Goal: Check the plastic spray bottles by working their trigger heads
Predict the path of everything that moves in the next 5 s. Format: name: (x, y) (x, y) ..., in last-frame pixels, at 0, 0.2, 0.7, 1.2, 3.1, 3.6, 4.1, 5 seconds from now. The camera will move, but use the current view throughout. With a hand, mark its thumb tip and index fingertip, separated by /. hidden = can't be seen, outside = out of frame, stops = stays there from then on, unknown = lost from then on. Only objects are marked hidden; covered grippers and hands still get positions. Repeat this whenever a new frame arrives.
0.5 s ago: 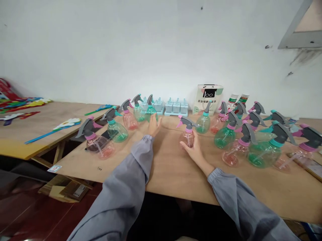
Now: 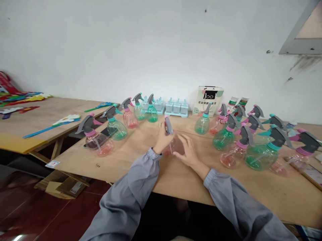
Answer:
pink spray bottle: (168, 142) (164, 142) (165, 150) (163, 147) hidden (141, 123) (141, 122) (142, 119)
green spray bottle with teal collar: (203, 123) (202, 124) (200, 123) (196, 123) (186, 137) (186, 136) (187, 136) (167, 143)
left hand: (176, 130)/(170, 122) (169, 128)/(167, 122) (162, 134)/(164, 131) (161, 132)/(163, 130) unknown
right hand: (174, 149)/(179, 134) (192, 127)/(204, 120) (195, 126)/(206, 120) (191, 128)/(205, 122) (181, 144)/(193, 133) (181, 144)/(193, 133) (181, 144)/(192, 133) (249, 141)/(259, 129)

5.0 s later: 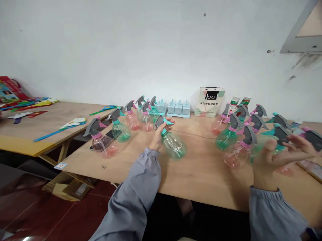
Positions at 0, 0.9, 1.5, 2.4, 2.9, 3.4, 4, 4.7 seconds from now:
green spray bottle with teal collar: (173, 143) (171, 150) (171, 150) (170, 147) (136, 136) (138, 130) (135, 129) (135, 129)
pink spray bottle: (238, 153) (196, 138) (197, 138) (197, 139) (197, 139) (197, 139) (192, 142) (182, 147)
left hand: (167, 122)/(171, 121) (167, 131)/(168, 129) (168, 133)/(171, 129) (167, 131)/(169, 130) (141, 123)/(139, 122) (142, 119)/(139, 118) (193, 141)/(183, 120) (184, 135)/(185, 127)
right hand: (253, 141)/(263, 128) (192, 138)/(197, 130) (193, 138)/(198, 131) (193, 138)/(198, 131) (193, 139)/(199, 132) (193, 139)/(199, 132) (188, 146)/(191, 135) (233, 133)/(247, 126)

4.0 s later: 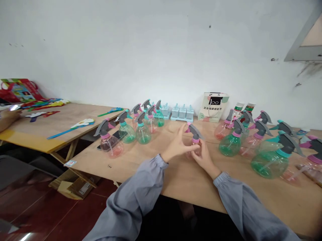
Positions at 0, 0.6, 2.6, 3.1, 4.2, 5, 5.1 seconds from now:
pink spray bottle: (195, 145) (185, 151) hidden (155, 142) (134, 143) stops
green spray bottle with pink collar: (231, 143) (231, 143) (212, 145) (212, 144) (205, 149) (181, 153) (182, 155)
left hand: (196, 145)/(186, 124) (187, 139)/(188, 131) unknown
right hand: (191, 150)/(195, 139) (236, 138)/(251, 132) (211, 144)/(218, 135) (211, 144)/(219, 135) (202, 147)/(210, 140) (215, 129)/(232, 126) (214, 130)/(230, 127)

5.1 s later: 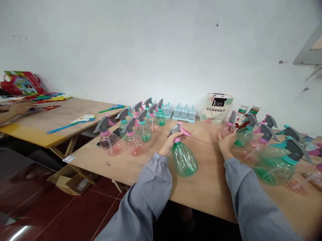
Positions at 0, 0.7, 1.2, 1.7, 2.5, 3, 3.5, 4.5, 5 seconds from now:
green spray bottle with pink collar: (183, 156) (183, 159) (185, 160) (184, 161) (171, 139) (173, 127) (175, 120) (177, 117) (177, 117)
pink spray bottle: (227, 129) (210, 139) (211, 140) (211, 140) (210, 141) (211, 141) (208, 142) (195, 147) (185, 150)
left hand: (184, 132)/(186, 131) (181, 138)/(183, 135) (182, 139)/(185, 137) (182, 139)/(184, 137) (176, 126)/(178, 123) unknown
right hand: (216, 132)/(232, 130) (204, 145)/(217, 136) (205, 146)/(217, 137) (204, 146)/(216, 137) (204, 147)/(215, 136) (204, 148)/(215, 137) (202, 149)/(214, 138) (185, 158)/(195, 142) (276, 159)/(319, 161)

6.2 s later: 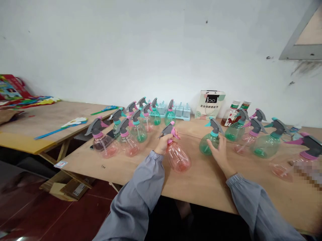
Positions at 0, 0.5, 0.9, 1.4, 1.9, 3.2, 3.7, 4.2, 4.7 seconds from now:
pink spray bottle: (177, 153) (178, 155) (178, 157) (175, 151) (165, 138) (168, 132) (166, 122) stops
green spray bottle with teal collar: (210, 142) (210, 142) (210, 142) (210, 142) (210, 143) (210, 143) (206, 144) (195, 147) (181, 150)
left hand: (176, 137)/(176, 135) (177, 138)/(179, 134) (180, 141)/(183, 135) (178, 134)/(181, 129) (171, 128)/(169, 127) (171, 139)/(162, 131) (171, 129)/(160, 124) (205, 143)/(193, 126) (180, 130)/(181, 129)
right hand: (208, 140)/(215, 133) (208, 140)/(214, 133) (208, 140)/(214, 133) (209, 141)/(214, 133) (209, 141)/(214, 134) (208, 142)/(213, 134) (202, 145)/(210, 136) (188, 155)/(195, 139) (248, 138)/(270, 135)

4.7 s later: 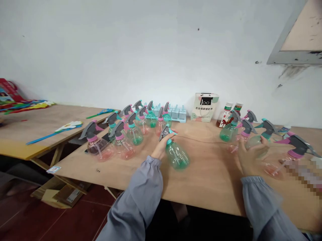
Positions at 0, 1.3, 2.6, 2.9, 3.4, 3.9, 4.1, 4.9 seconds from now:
green spray bottle with teal collar: (176, 152) (177, 163) (161, 147) (151, 139) (153, 137) stops
pink spray bottle: (238, 142) (207, 143) (207, 143) (207, 143) (207, 143) (195, 146) (186, 150) (180, 156)
left hand: (174, 132)/(176, 131) (173, 143)/(176, 140) (163, 131)/(165, 129) (157, 124)/(155, 127) (158, 126)/(138, 115) (195, 145)/(182, 127) (196, 141)/(187, 129) (180, 134)/(181, 134)
right hand: (240, 138)/(261, 134) (205, 145)/(214, 137) (206, 145)/(214, 138) (205, 145)/(214, 138) (206, 145)/(215, 137) (189, 153)/(199, 141) (179, 160)/(189, 143) (221, 130)/(238, 129)

